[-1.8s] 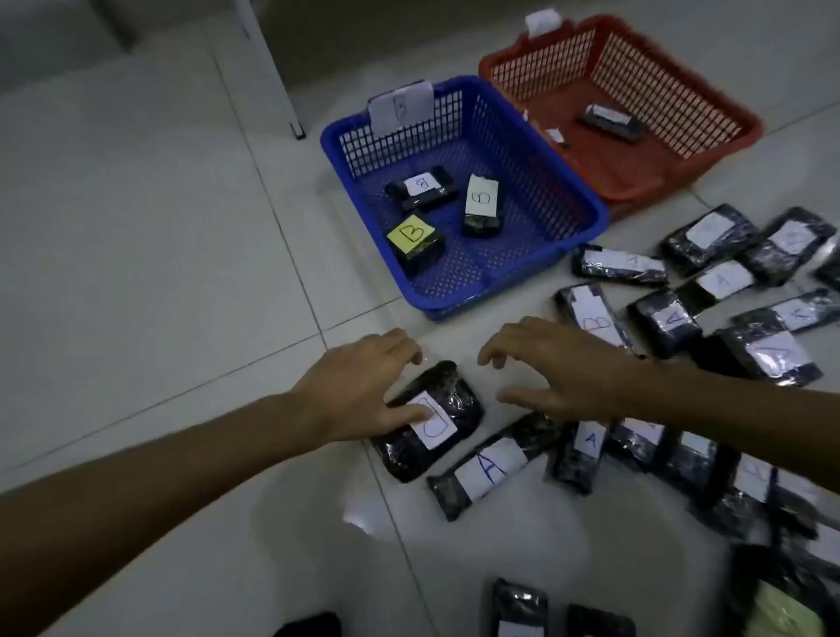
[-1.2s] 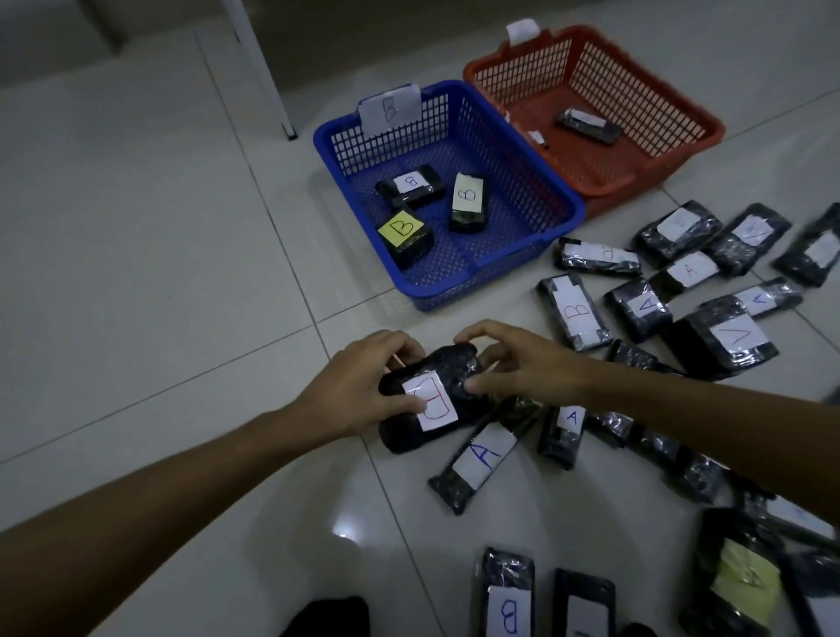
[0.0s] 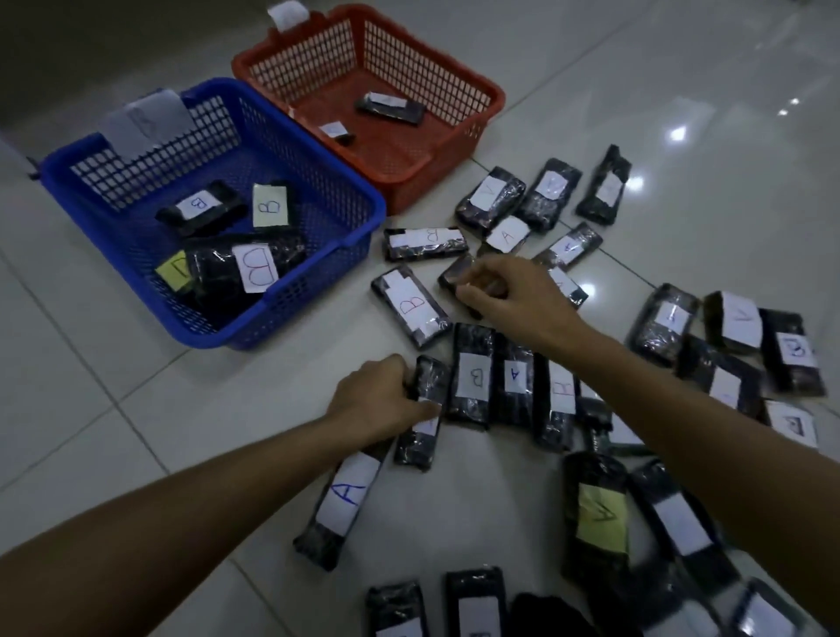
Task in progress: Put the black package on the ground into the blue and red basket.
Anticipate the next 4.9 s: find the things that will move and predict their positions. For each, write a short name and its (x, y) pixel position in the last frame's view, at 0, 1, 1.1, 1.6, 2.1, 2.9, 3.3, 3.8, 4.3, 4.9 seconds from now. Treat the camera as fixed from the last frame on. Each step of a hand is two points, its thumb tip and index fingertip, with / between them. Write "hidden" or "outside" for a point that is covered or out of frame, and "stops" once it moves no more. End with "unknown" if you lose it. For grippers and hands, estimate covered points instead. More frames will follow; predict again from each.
large black package with red B label: (247, 267) (247, 267) (247, 267) (247, 267) (247, 267) (247, 267) (247, 267) (227, 256) (225, 235) (245, 256)
slim black package with blue A label: (423, 412) (333, 334) (328, 321) (182, 223) (177, 162) (362, 165) stops
oblong black package with red B label: (411, 305) (409, 285) (426, 253) (306, 202) stops
left hand: (444, 405)/(411, 387) (354, 322)/(342, 307) (344, 310)/(334, 294) (182, 220)/(180, 197) (171, 158)/(160, 144) (181, 242)/(205, 230) (191, 275)/(200, 232) (158, 233)/(165, 197) (166, 239)/(171, 187) (185, 220)/(180, 179)
right hand: (458, 290)/(460, 290) (402, 321)/(425, 282) (414, 292)/(440, 244) (333, 210)/(311, 186) (249, 159)/(256, 168) (368, 176)/(386, 163) (282, 213)/(267, 190) (248, 240)/(248, 235) (243, 267)/(231, 209) (266, 258)/(255, 224)

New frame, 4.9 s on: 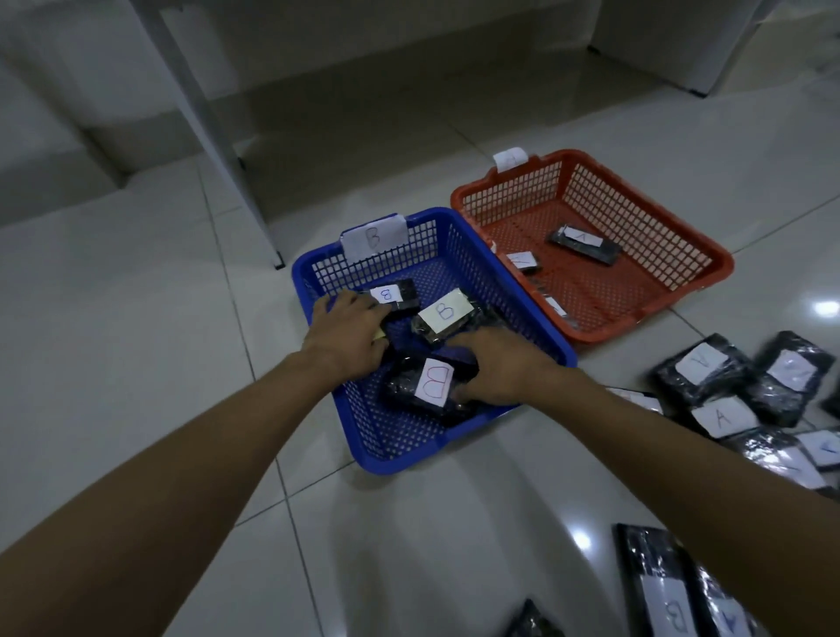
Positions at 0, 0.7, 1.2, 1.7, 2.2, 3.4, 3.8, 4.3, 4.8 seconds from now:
black package with long white B label: (634, 401) (658, 412) (653, 414) (513, 332) (472, 304) (435, 317) (441, 347) (454, 347) (454, 347)
boxy black package with red A label: (785, 462) (750, 470) (745, 467) (643, 299) (593, 248) (602, 272) stops
left hand: (388, 340)/(392, 301) (621, 412)/(646, 391) (666, 432)/(663, 389) (521, 332)/(516, 307) (480, 297)/(466, 282) (379, 325)/(368, 291) (354, 347)/(344, 311) (463, 341)/(453, 303) (671, 488)/(664, 437)
right hand: (453, 395)/(446, 354) (737, 513)/(758, 481) (734, 493)/(809, 441) (632, 345)/(674, 269) (577, 280)/(615, 230) (441, 323)/(441, 301) (452, 341)/(447, 336) (619, 330)/(617, 326) (744, 498)/(744, 483)

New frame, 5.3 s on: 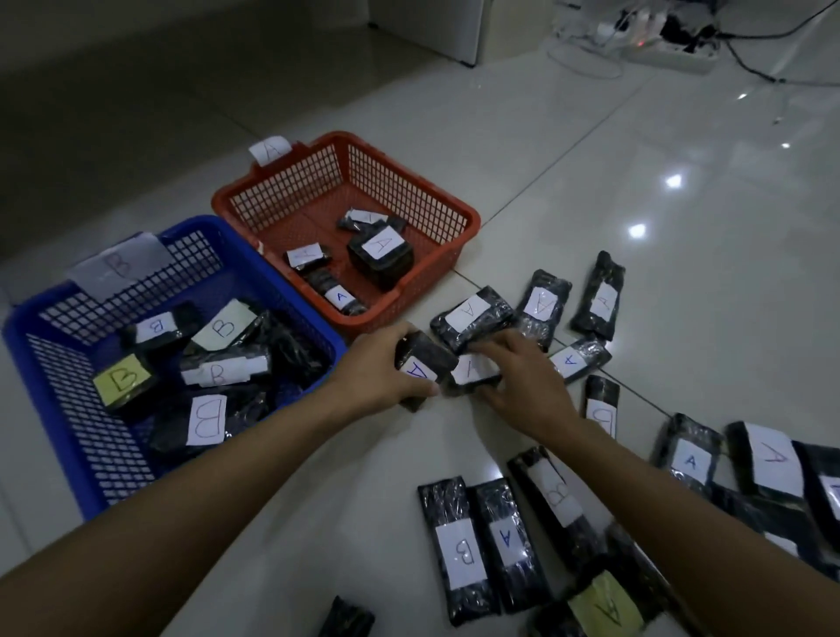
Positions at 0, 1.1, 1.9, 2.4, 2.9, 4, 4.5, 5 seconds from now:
small black package with blue A label: (420, 366) (343, 236) (342, 222) (342, 222) hidden hidden hidden hidden
small black package with red A label: (474, 369) (424, 234) stops
wide black package with A label: (470, 317) (470, 317) (484, 305) (473, 253) (332, 222) (348, 230) (320, 248) (320, 248)
black package with faint A label: (541, 306) (541, 306) (537, 303) (525, 272) (422, 166) (391, 210) (400, 212) (400, 212)
slim shiny black package with blue A label: (574, 360) (574, 360) (574, 360) (574, 360) (574, 360) (574, 360) (568, 355) (555, 366)
left hand: (437, 391)/(429, 352) (339, 231)/(314, 235) (488, 330)/(476, 279) (481, 276)/(468, 228) (343, 238)/(315, 200) (354, 242)/(339, 204) (557, 370)/(539, 337) (535, 390)/(534, 370)
right hand: (475, 391)/(472, 344) (423, 228)/(422, 214) (513, 332)/(551, 315) (531, 274)/(558, 257) (438, 168)/(449, 158) (418, 224)/(416, 207) (615, 351)/(620, 333) (582, 300)/(610, 300)

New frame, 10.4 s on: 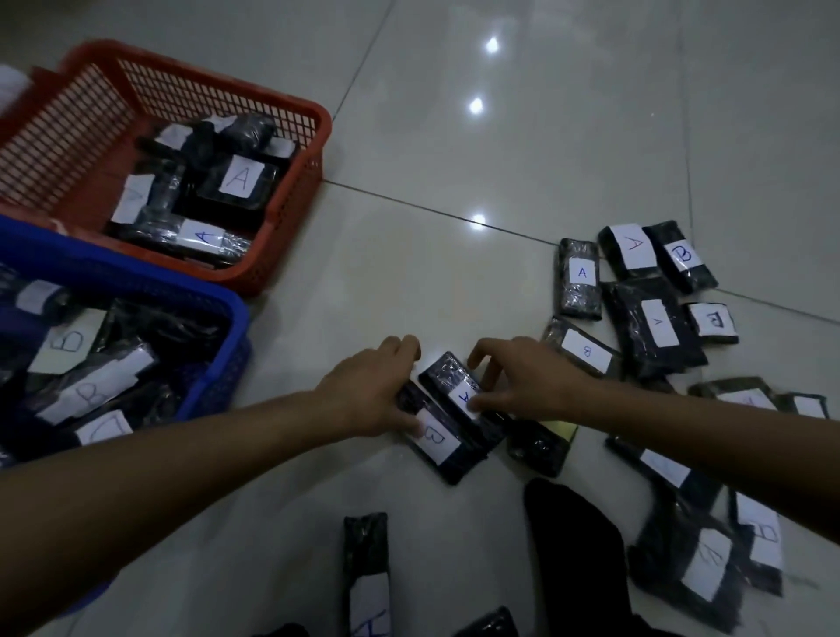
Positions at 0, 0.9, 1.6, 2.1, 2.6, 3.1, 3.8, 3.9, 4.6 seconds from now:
flat black package with dark B label: (436, 435) (142, 229) (29, 307) (15, 386) hidden hidden hidden (18, 380) (18, 380)
flat black package with blue A label: (463, 399) (207, 153) (206, 177) (206, 192) stops
black package with yellow A label: (545, 440) (545, 440) (545, 440) (545, 440) (545, 440) (542, 418) (470, 352) (434, 327) outside
black package with small blue B label: (583, 349) (583, 349) (583, 349) (583, 349) (583, 349) (594, 350) (515, 291) (478, 260) (82, 217)
left hand: (428, 430)/(418, 365) (126, 178)/(107, 165) (7, 259)/outside (36, 307)/(17, 294) (459, 288)/(437, 284) (581, 420)/(533, 389) (498, 362)/(478, 315) (459, 336)/(441, 291) outside
right hand: (464, 408)/(470, 371) (231, 150)/(222, 123) (127, 198)/(130, 191) (98, 306)/(86, 292) (528, 267)/(523, 260) (606, 346)/(614, 320) (507, 316)/(521, 275) (471, 288)/(484, 243) (92, 254)/(96, 202)

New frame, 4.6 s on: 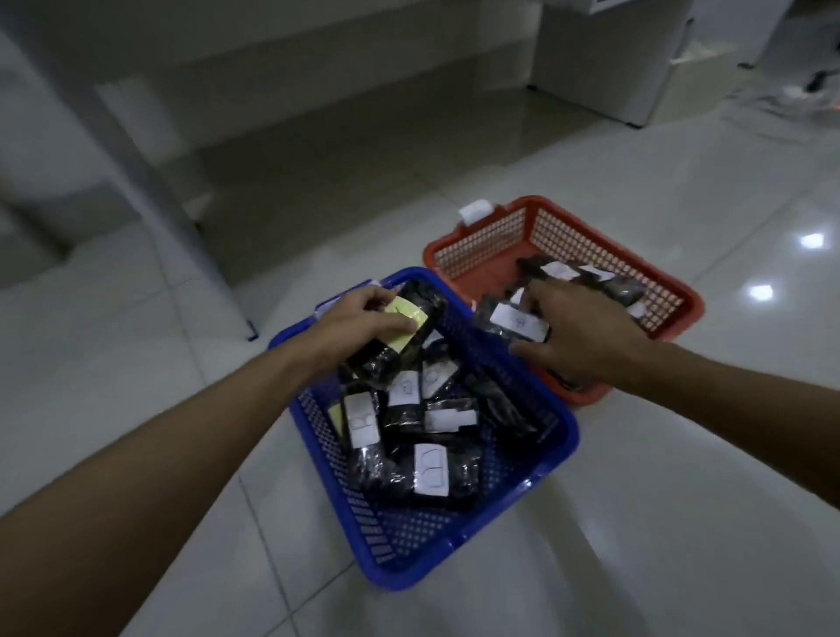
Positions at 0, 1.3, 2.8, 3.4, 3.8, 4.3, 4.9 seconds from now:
black package with yellow A label: (400, 324) (502, 232) hidden hidden (589, 289) hidden hidden
black package with small blue B label: (516, 320) (459, 407) stops
shiny black package with blue A label: outside outside outside outside outside (537, 256) (476, 267)
large flat black package with blue A label: outside outside outside outside outside (668, 293) (525, 240)
left hand: (421, 326)/(405, 304) (494, 345)/(495, 315) outside outside outside/(802, 403) (544, 279)/(520, 254) (483, 282)/(466, 271)
right hand: (508, 345)/(526, 314) (497, 257)/(522, 240) outside outside outside (638, 338)/(667, 267) (524, 268)/(543, 233)

